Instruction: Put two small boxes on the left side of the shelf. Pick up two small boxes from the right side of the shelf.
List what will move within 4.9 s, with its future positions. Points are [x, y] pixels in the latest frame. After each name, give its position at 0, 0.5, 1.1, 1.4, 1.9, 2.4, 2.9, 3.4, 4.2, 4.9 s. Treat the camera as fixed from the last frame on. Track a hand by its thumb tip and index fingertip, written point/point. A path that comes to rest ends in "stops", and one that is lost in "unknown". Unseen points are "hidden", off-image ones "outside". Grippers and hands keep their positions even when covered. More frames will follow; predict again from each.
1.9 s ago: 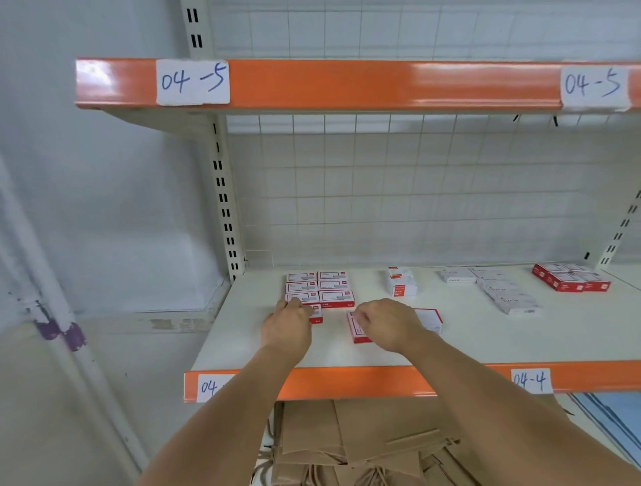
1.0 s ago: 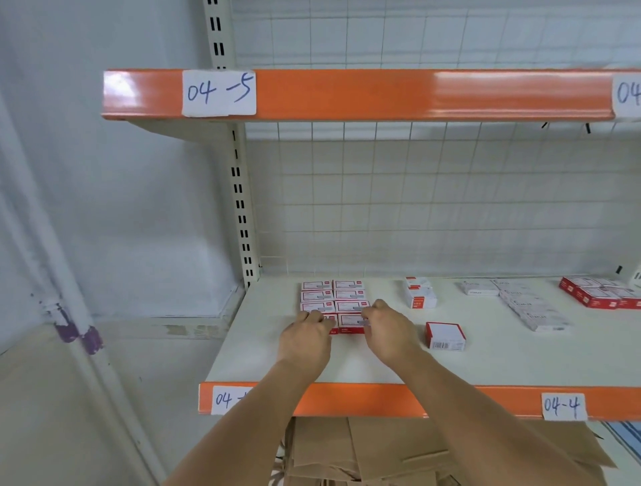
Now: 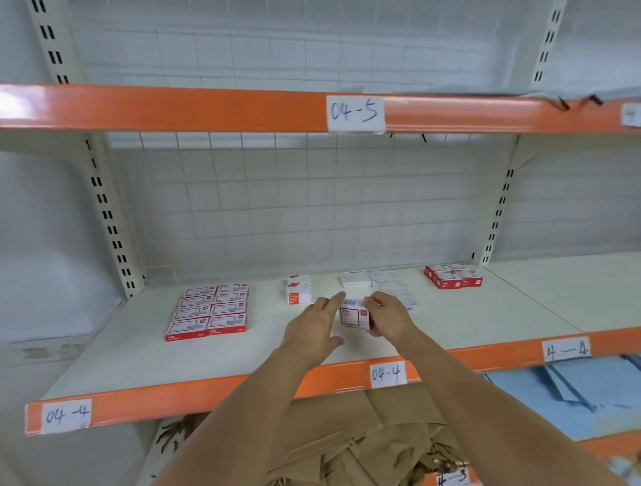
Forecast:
thick red and white box: [355, 316] [391, 310] [420, 301] [461, 301] [466, 302] [457, 294] stops
left hand: [343, 334]/[343, 287] [391, 316]/[381, 295] [423, 307]/[413, 283] [463, 305]/[453, 288] [460, 302]/[459, 288] [455, 292]/[450, 279] [461, 287]/[453, 271] [567, 293]/[547, 281] outside outside
right hand: [368, 298]/[363, 309] [404, 307]/[398, 292] [430, 308]/[425, 289] [469, 307]/[460, 290] [482, 301]/[471, 291] [475, 290]/[474, 292] [480, 287]/[479, 289] [603, 295]/[606, 293] outside outside

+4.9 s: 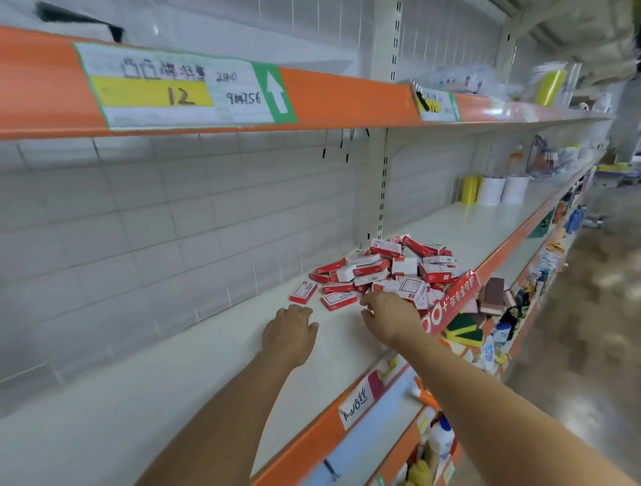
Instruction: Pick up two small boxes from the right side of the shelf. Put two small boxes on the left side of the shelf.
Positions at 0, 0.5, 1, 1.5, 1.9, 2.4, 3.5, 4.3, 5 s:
flat red and white staple box: [303, 292] [305, 289] [277, 325] [249, 359] [124, 479] hidden hidden hidden hidden
flat red and white staple box: [339, 300] [331, 301] [319, 320] [287, 336] [184, 429] outside hidden hidden hidden
left hand: [317, 318]/[310, 304] [315, 307]/[308, 285] [286, 326]/[273, 311] [253, 362]/[243, 346] [121, 483]/[103, 445] unknown
right hand: [365, 307]/[362, 297] [345, 305]/[331, 293] [323, 320]/[314, 306] [302, 335]/[282, 322] [199, 429]/[168, 413] unknown

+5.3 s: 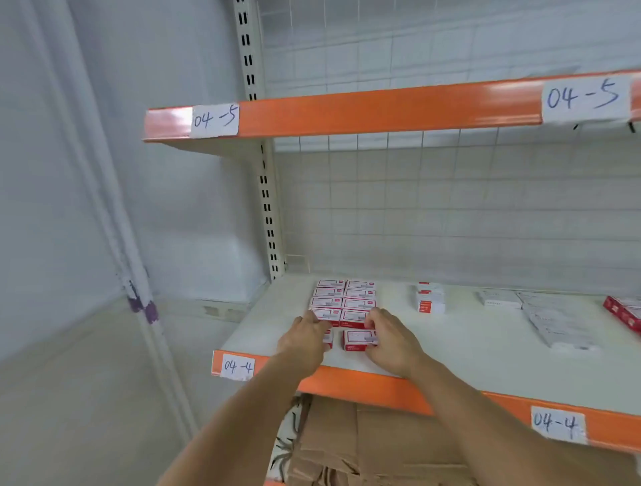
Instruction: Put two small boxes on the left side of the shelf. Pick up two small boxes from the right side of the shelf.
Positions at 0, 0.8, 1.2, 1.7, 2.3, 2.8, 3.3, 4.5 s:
flat red and white staple box: [325, 339] [324, 333] [320, 328] [318, 326] [320, 333] hidden hidden hidden
left hand: [325, 340]/[328, 318] [315, 329]/[328, 315] [323, 325]/[330, 320] [332, 321]/[332, 322] [509, 371]/[493, 348] outside outside unknown
right hand: [364, 342]/[364, 323] [372, 336]/[371, 326] [368, 332]/[366, 323] [365, 329]/[369, 317] [560, 387]/[572, 368] outside outside unknown

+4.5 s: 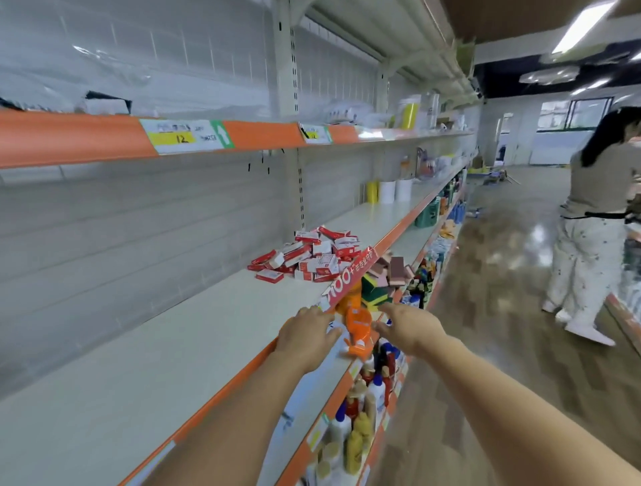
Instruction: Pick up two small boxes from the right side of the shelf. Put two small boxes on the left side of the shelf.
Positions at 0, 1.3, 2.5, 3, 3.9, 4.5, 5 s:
small white box with orange end: hidden hidden [219, 367] outside hidden hidden hidden
thick red and white box: hidden [323, 262] [236, 336] outside hidden hidden outside
left hand: [339, 325]/[332, 319] [313, 266]/[317, 253] [224, 368]/[201, 358] outside unknown
right hand: [370, 320]/[378, 304] [319, 264]/[324, 252] [239, 341]/[224, 314] outside unknown

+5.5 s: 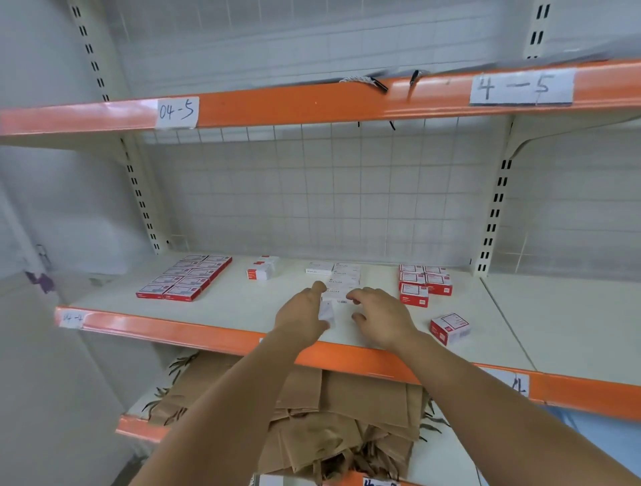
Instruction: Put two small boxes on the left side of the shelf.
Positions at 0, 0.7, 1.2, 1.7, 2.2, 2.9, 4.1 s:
small white box with orange end: [327, 311] [268, 291] [272, 284] [282, 274] [285, 267] [279, 264] [285, 265]
left hand: [327, 321]/[323, 287] [263, 295]/[266, 271] [242, 274]/[252, 261] [251, 267]/[262, 262] [262, 259]/[268, 250] [264, 261]/[269, 252] [405, 301]/[407, 287]
right hand: [355, 308]/[347, 290] [282, 292]/[282, 279] [279, 284]/[281, 269] [289, 274]/[288, 265] [295, 269]/[293, 264] [290, 265]/[293, 259] [431, 316]/[450, 306]

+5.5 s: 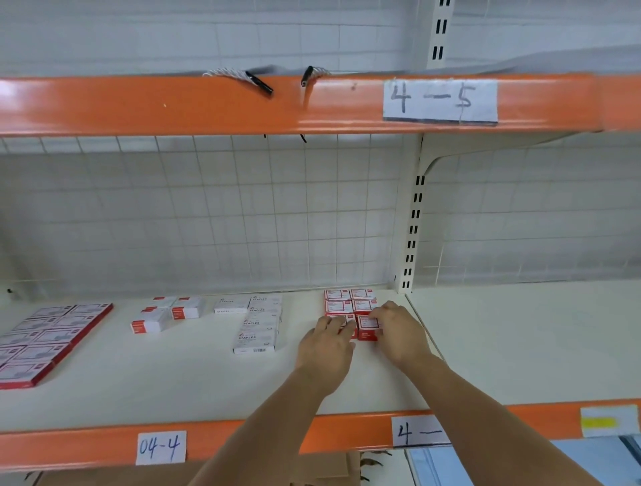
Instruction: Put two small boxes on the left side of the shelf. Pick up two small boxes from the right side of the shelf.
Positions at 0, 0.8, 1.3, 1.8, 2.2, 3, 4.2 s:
left hand: [351, 334]/[353, 310] [420, 337]/[414, 321] outside outside outside outside outside
right hand: [381, 324]/[367, 315] [456, 341]/[467, 324] outside outside outside outside outside

